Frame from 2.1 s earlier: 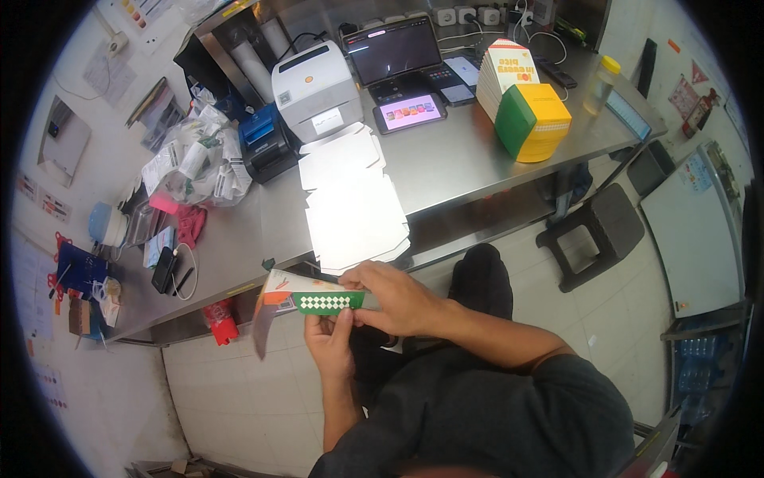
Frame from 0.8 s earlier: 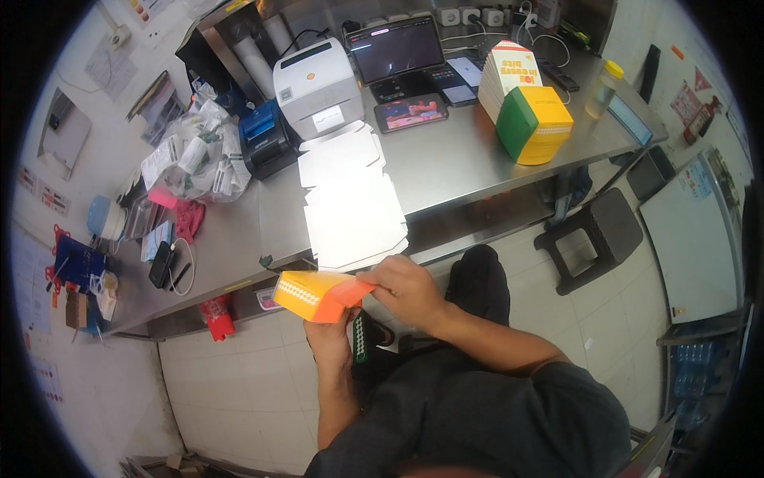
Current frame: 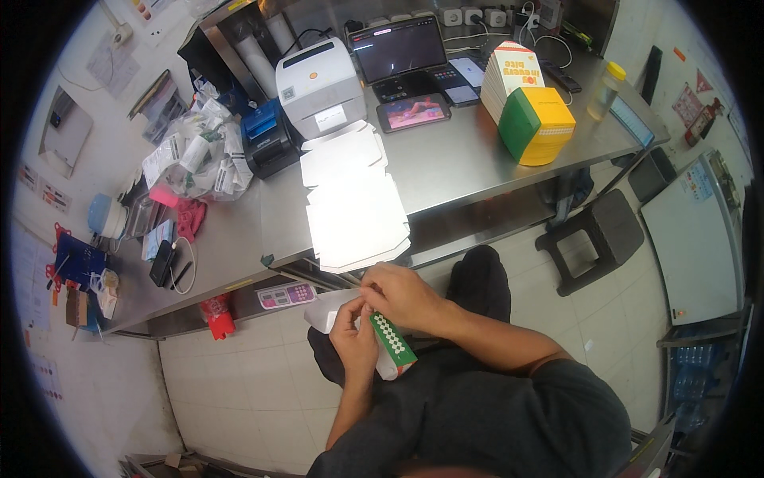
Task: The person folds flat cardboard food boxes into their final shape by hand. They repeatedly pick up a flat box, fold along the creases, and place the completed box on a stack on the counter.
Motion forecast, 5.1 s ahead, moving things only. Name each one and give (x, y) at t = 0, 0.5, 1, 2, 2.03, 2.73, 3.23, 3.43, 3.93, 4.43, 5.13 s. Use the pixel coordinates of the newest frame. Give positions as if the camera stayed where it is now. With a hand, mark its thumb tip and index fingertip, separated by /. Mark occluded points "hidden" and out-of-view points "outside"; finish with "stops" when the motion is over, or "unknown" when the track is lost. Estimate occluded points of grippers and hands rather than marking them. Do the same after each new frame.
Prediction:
printed cardboard food box: (372, 327) (364, 321) (359, 325) (361, 340) (361, 340) (355, 324) (359, 328) (360, 329) (319, 307) (321, 293) (379, 329)
left hand: (367, 304)/(365, 300) (358, 306)/(366, 307) (348, 315)/(349, 302) (348, 323)/(336, 306) (341, 323)/(331, 306) (345, 308)/(345, 307) (349, 308)/(348, 305) (342, 308)/(339, 302) (334, 315)/(327, 308) (347, 321)/(337, 319) (321, 302)/(333, 280)
right hand: (367, 291)/(369, 287) (367, 295)/(367, 298) (362, 313)/(361, 309) (354, 318)/(337, 305) (354, 320)/(338, 306) (352, 304)/(346, 295) (353, 301)/(349, 299) (352, 307)/(348, 301) (351, 316)/(351, 307) (372, 285)/(368, 253) (379, 255)/(363, 272)

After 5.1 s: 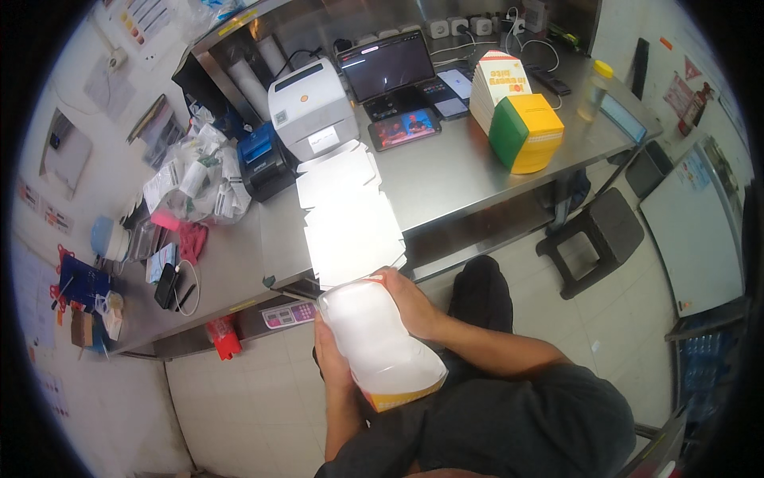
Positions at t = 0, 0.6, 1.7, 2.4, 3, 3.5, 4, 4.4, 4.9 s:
printed cardboard food box: (380, 344) (379, 347) (361, 327) (328, 322) (358, 301) (527, 103) (515, 111) (512, 115) (508, 129)
left hand: (322, 320)/(333, 298) (327, 302)/(344, 293) (347, 320)/(332, 300) (314, 336)/(313, 319) (353, 325)/(327, 298) (366, 316)/(352, 288) (367, 316)/(357, 291) (369, 312)/(363, 290) (370, 311)/(365, 291)
right hand: (376, 272)/(362, 289) (355, 290)/(365, 300) (358, 300)/(364, 299) (361, 330)/(347, 315) (373, 294)/(363, 278) (546, 78)/(539, 87) (526, 87)/(530, 96) (519, 88)/(511, 81) (475, 93)/(489, 99)

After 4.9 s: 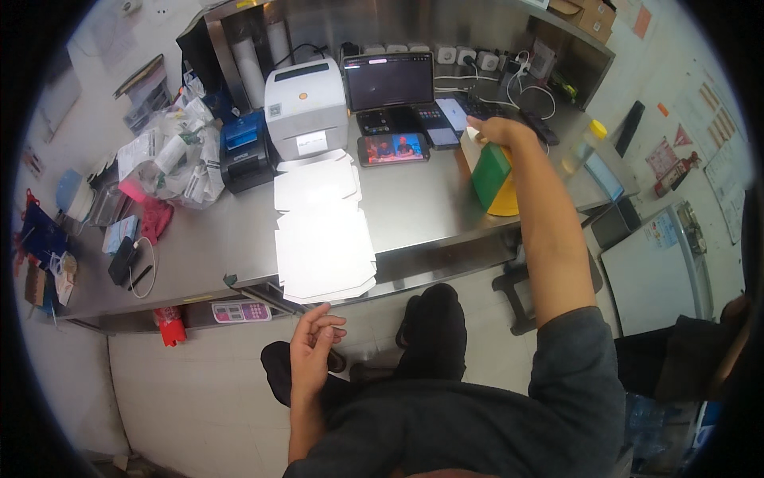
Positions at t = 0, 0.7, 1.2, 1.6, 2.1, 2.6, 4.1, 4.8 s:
printed cardboard food box: (492, 167) (508, 154) stops
printed cardboard food box: (322, 225) (321, 222) (307, 208) (296, 215) (314, 260) hidden (250, 376) (277, 349)
left hand: (331, 328)/(328, 305) (338, 290)/(333, 262) (292, 254)/(290, 250) (301, 306)/(297, 300) (301, 269)/(293, 268) (446, 294)/(442, 277) (296, 402)/(294, 397) (306, 395)/(307, 391)
right hand: (470, 127)/(481, 135) (401, 208)/(397, 212) (398, 216)/(395, 219) (377, 231)/(368, 232) (377, 267)/(378, 270) (449, 341)/(441, 345) (308, 411)/(300, 395) (323, 394)/(318, 391)

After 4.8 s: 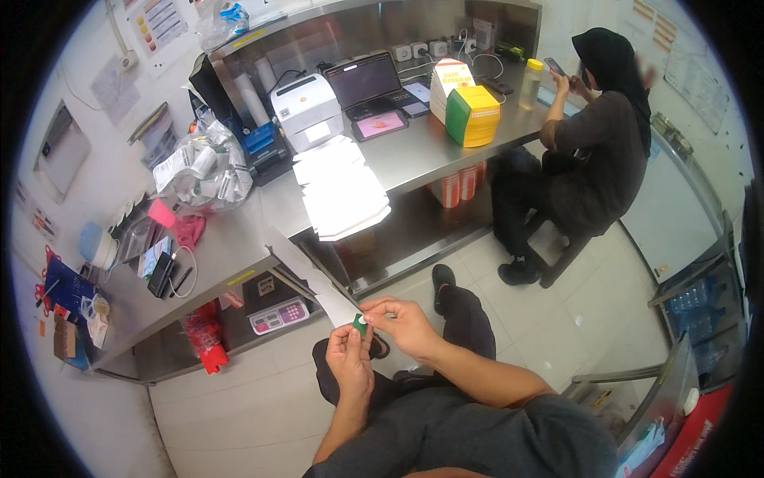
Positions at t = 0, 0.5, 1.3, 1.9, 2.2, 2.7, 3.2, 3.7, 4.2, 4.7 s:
printed cardboard food box: (320, 284) (258, 287) (277, 315) (298, 296) (307, 307) (341, 304) (341, 330) (356, 337) (356, 333) (351, 339)
left hand: (352, 330)/(352, 327) (322, 327)/(313, 305) (346, 332)/(335, 322) (366, 323)/(356, 316) (374, 319)/(361, 309) (395, 325)/(376, 316) (352, 328)/(343, 315) (372, 326)/(360, 318) (371, 321)/(354, 316) (371, 322)/(353, 315)
right hand: (367, 319)/(362, 320) (337, 317)/(333, 314) (361, 308)/(360, 308) (389, 307)/(386, 304) (390, 313)/(386, 307) (390, 319)/(365, 298) (389, 321)/(373, 311) (384, 303)/(380, 300) (387, 303)/(385, 305) (386, 308)/(383, 306)

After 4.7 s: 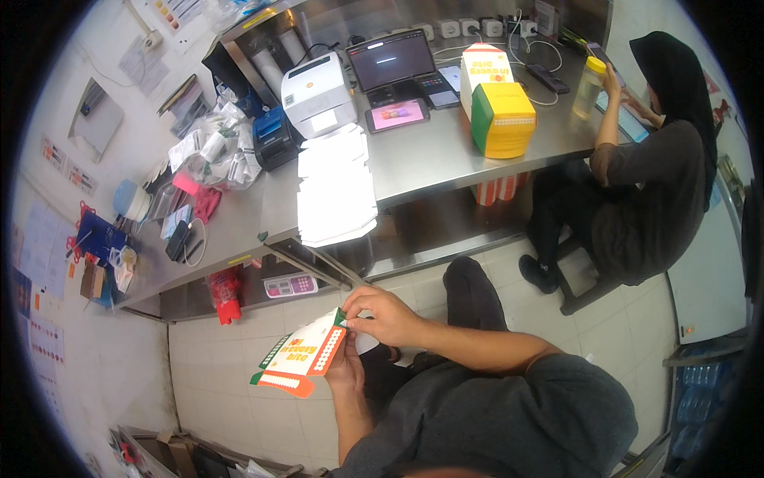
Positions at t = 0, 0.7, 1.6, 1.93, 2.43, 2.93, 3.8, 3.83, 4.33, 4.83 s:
printed cardboard food box: (313, 345) (314, 346) (349, 331) (361, 353) (369, 350) (359, 347) (332, 330) (332, 331) (332, 327) (311, 283)
left hand: (338, 333)/(326, 320) (341, 336)/(330, 319) (314, 327)/(321, 322) (339, 324)/(337, 324) (338, 326)/(336, 326) (334, 329)/(327, 323) (330, 333)/(320, 322) (330, 334)/(320, 322) (338, 339)/(328, 330) (348, 350)/(349, 345)
right hand: (351, 326)/(350, 322) (350, 329)/(348, 322) (355, 324)/(346, 319) (349, 323)/(344, 316) (346, 316)/(343, 319) (342, 326)/(339, 324) (345, 331)/(340, 326) (345, 331)/(340, 326) (345, 333)/(342, 323) (363, 276)/(352, 272)

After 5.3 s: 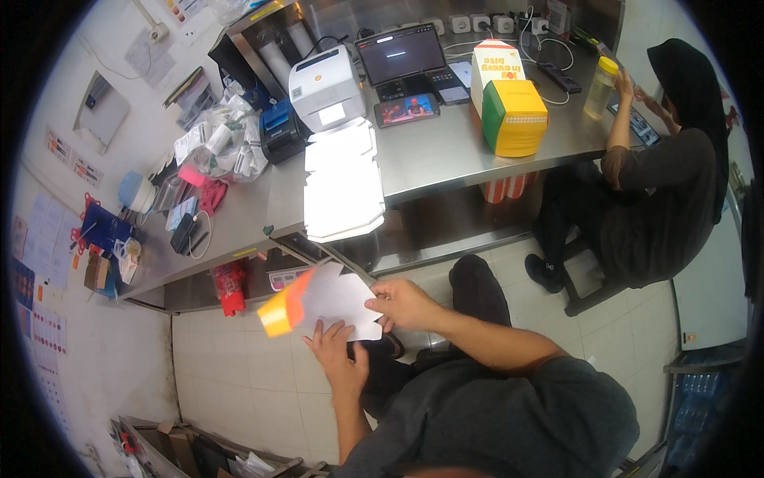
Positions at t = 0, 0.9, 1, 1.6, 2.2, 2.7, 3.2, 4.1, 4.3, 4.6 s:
printed cardboard food box: (325, 304) (315, 336) (308, 341) (323, 296) (311, 332) (308, 326) (309, 338) (309, 341) (306, 341) (317, 329)
left hand: (356, 345)/(353, 333) (350, 328)/(346, 326) (347, 326)/(346, 326) (360, 329)/(359, 330) (353, 332)/(355, 331) (353, 327)/(352, 325) (349, 334)/(346, 330) (352, 334)/(347, 328) (350, 336)/(345, 329) (357, 335)/(342, 325)
right hand: (366, 303)/(367, 307) (363, 308)/(359, 305) (363, 316)/(357, 308) (364, 311)/(366, 308) (364, 330)/(364, 326) (362, 321)/(362, 319) (360, 334)/(360, 331) (363, 334)/(361, 327) (362, 334)/(358, 324) (367, 336)/(359, 316)

